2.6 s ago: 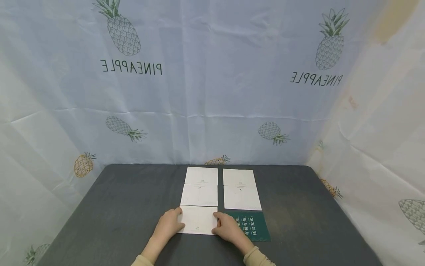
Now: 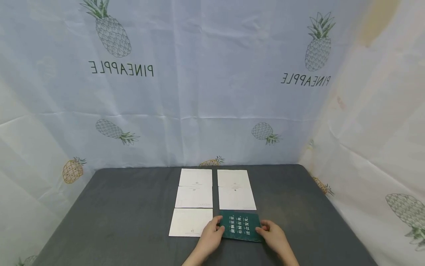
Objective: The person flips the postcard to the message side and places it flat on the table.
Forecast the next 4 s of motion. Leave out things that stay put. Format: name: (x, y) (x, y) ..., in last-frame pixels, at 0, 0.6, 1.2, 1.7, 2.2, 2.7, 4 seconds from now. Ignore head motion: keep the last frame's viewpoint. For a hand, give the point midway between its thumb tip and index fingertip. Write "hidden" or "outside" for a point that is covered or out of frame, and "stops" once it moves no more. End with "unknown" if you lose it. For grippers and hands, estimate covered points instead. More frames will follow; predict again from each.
postcard with green front and white back: (240, 225) (245, 214) (246, 217) (245, 223) (242, 223) stops
right hand: (260, 229) (268, 216) (269, 215) (264, 223) (260, 226) (259, 227) (257, 221)

